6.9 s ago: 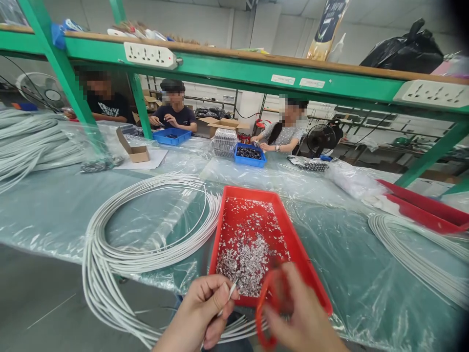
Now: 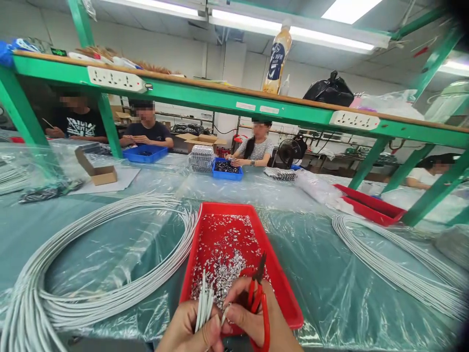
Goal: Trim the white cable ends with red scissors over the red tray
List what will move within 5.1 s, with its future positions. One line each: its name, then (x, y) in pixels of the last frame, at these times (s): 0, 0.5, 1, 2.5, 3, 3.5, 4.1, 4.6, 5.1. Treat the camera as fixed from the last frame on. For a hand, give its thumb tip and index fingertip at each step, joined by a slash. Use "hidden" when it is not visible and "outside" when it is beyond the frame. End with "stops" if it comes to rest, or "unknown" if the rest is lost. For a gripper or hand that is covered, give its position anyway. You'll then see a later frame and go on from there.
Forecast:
red-handled scissors: (258, 296) (260, 309) (260, 332) hidden (247, 329) (250, 313) (255, 301) (263, 301) (258, 293)
coiled bundle of white cables: (99, 301) (95, 312) (88, 310) (75, 315) (67, 321) (75, 319) (80, 316) (86, 308) (91, 304)

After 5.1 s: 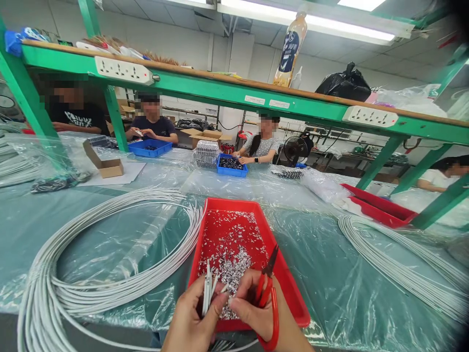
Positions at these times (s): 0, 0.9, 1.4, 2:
red-handled scissors: (267, 291) (254, 319) (260, 333) (264, 338)
coiled bundle of white cables: (103, 294) (94, 298) (90, 303) (88, 309)
left hand: (232, 290)/(225, 295) (221, 300)/(224, 298) (230, 312)/(228, 315) (224, 337)/outside
right hand: (231, 301)/(243, 304) (260, 351)/(246, 324) outside/(248, 327) outside/(252, 330)

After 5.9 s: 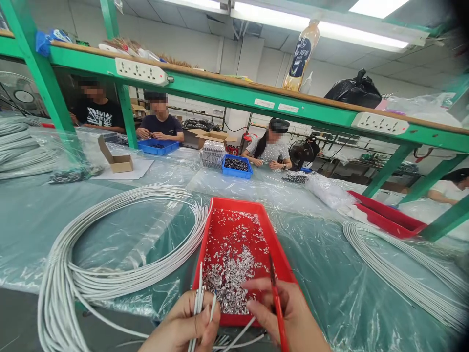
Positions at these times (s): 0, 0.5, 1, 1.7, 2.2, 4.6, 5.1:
red-handled scissors: (276, 296) (250, 280) (260, 298) (267, 301) (262, 306) hidden hidden
right hand: (246, 305)/(242, 286) (236, 294)/(238, 308) (234, 297)/(235, 297) (235, 305)/(234, 300) (230, 302)/(231, 296) unknown

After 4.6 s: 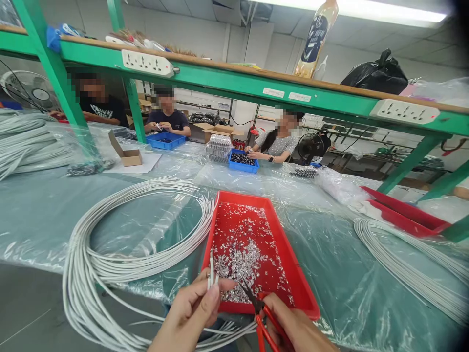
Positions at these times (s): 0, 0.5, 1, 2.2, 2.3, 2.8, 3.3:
red-handled scissors: hidden hidden hidden (260, 281) (264, 291) (274, 256) (277, 258)

